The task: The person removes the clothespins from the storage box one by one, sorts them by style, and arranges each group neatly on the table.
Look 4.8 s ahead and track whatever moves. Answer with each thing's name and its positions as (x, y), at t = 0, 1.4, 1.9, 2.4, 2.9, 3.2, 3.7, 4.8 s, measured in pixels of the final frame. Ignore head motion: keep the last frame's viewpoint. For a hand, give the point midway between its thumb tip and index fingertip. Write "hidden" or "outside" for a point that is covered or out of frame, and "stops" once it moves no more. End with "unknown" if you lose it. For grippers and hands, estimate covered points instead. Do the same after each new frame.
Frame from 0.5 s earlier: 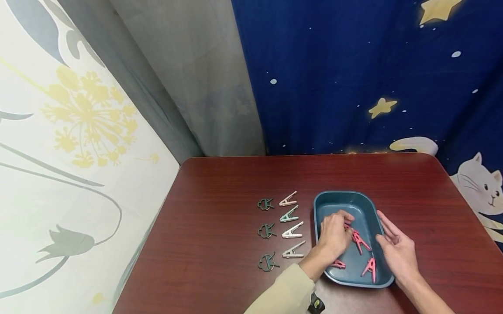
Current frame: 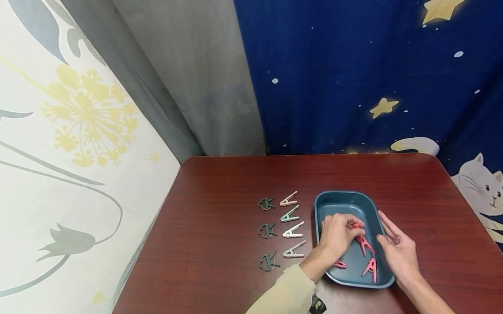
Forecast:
red clothespin: (358, 227) (250, 200) (249, 211) stops
left hand: (362, 227) (239, 201) (238, 211) (237, 210) (247, 180) (291, 175) (351, 209) (365, 240)

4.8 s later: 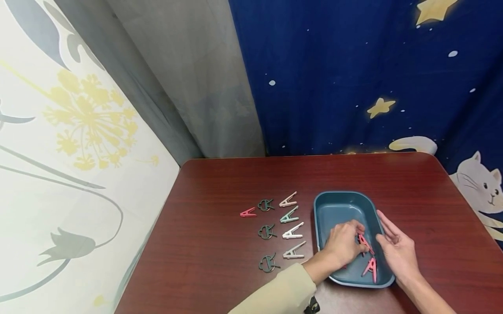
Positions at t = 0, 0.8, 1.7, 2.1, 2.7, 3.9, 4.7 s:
red clothespin: (365, 242) (364, 231) (348, 206) (315, 195) (262, 207) (247, 233) (247, 233)
left hand: (364, 239) (369, 232) (339, 203) (304, 198) (250, 207) (236, 232) (232, 207)

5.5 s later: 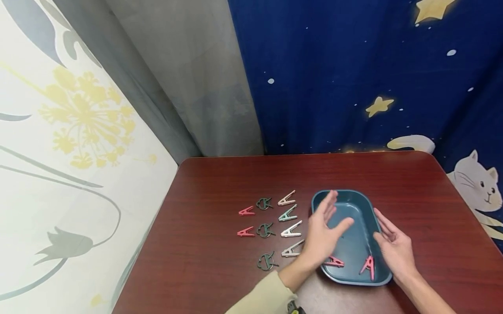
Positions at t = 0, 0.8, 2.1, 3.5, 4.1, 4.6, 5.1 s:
red clothespin: (368, 267) (371, 267) (367, 245) (286, 211) (256, 226) (246, 236) (247, 246)
left hand: (339, 204) (373, 252) (367, 242) (277, 213) (247, 227) (238, 240) (238, 247)

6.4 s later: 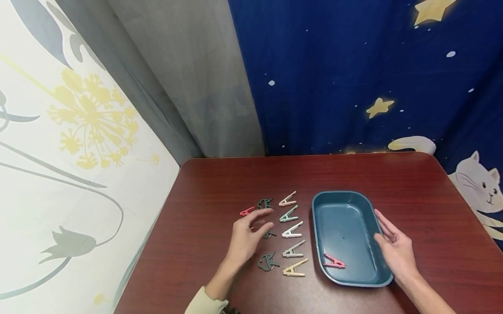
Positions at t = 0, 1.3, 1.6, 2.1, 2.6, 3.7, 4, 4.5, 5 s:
red clothespin: (334, 263) (334, 263) (334, 263) (336, 264) (339, 263) (352, 253) (353, 245) (345, 231) (305, 224)
left hand: (269, 219) (349, 265) (345, 268) (340, 269) (337, 270) (353, 250) (352, 240) (337, 230) (294, 231)

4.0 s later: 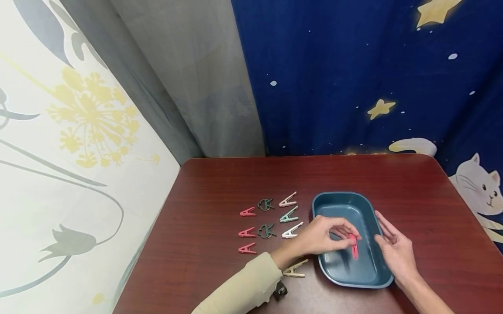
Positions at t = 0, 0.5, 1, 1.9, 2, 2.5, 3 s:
red clothespin: (354, 246) (345, 232) (305, 225) (251, 251) (249, 254) (247, 264) (247, 264)
left hand: (353, 241) (338, 230) (295, 231) (244, 257) (242, 260) (240, 268) (241, 267)

